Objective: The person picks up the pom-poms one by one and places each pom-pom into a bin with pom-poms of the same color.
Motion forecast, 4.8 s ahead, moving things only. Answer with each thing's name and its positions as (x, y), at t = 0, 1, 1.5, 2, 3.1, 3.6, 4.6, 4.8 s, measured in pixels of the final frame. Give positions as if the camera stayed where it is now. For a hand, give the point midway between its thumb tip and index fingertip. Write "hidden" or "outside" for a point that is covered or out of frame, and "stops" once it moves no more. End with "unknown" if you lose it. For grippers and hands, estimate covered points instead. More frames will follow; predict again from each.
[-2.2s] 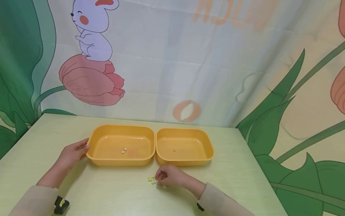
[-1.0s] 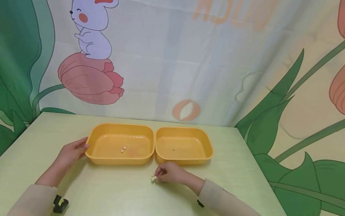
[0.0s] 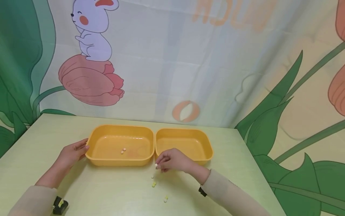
white pom-pom: (156, 165) (144, 130) (134, 126) (128, 126) (121, 136) (125, 139) (126, 147) (126, 147)
right hand: (158, 162) (147, 130) (139, 125) (133, 125) (126, 134) (130, 137) stops

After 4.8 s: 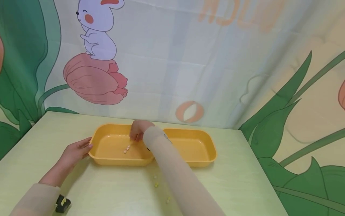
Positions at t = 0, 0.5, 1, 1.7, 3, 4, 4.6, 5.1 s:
yellow pom-pom: (169, 199) (169, 199) (169, 199) (169, 199) (166, 177) (167, 169) (177, 148) (182, 133)
white pom-pom: (168, 201) (168, 201) (168, 201) (168, 201) (163, 178) (159, 177) stops
right hand: (135, 137) (136, 131) (149, 145) (170, 183) (166, 173) (168, 165) (178, 146) (182, 133)

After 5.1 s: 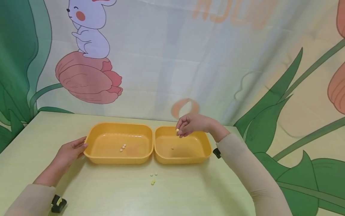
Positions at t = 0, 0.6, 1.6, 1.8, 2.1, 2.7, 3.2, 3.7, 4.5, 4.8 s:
yellow pom-pom: (177, 130) (179, 131) (180, 144) (180, 144) (180, 145) (176, 140) stops
right hand: (178, 130) (180, 129) (180, 143) (181, 143) (180, 143) (181, 139) (177, 131) (165, 162) (158, 170) (158, 169)

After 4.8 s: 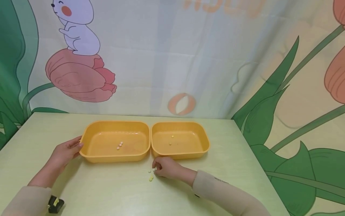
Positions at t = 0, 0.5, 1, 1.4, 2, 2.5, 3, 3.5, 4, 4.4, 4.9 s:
white pom-pom: (155, 169) (155, 172) (154, 168) (150, 154) (140, 136) (129, 128) (121, 127) (120, 128) (123, 132) (127, 136) (127, 140)
right hand: (156, 165) (157, 168) (157, 165) (152, 153) (143, 135) (134, 128) (126, 127) (125, 128) (128, 131) (132, 134) (133, 134)

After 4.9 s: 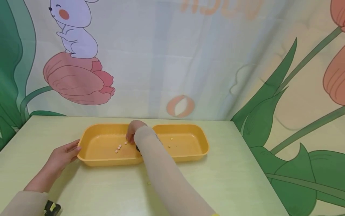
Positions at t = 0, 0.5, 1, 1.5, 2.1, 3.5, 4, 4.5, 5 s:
white pom-pom: (148, 175) (148, 175) (148, 175) (148, 175) (148, 175) (148, 174) (153, 170) (154, 158) (147, 142)
right hand: (131, 137) (127, 127) (130, 133) (148, 154) (154, 167) (151, 171) (156, 166) (157, 156) (150, 142)

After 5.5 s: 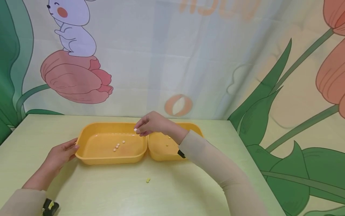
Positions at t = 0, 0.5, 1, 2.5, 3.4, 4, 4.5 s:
white pom-pom: (135, 130) (128, 125) (118, 125) (118, 136) (121, 141) stops
right hand: (139, 129) (132, 125) (124, 125) (124, 134) (125, 135) (124, 129) (127, 130)

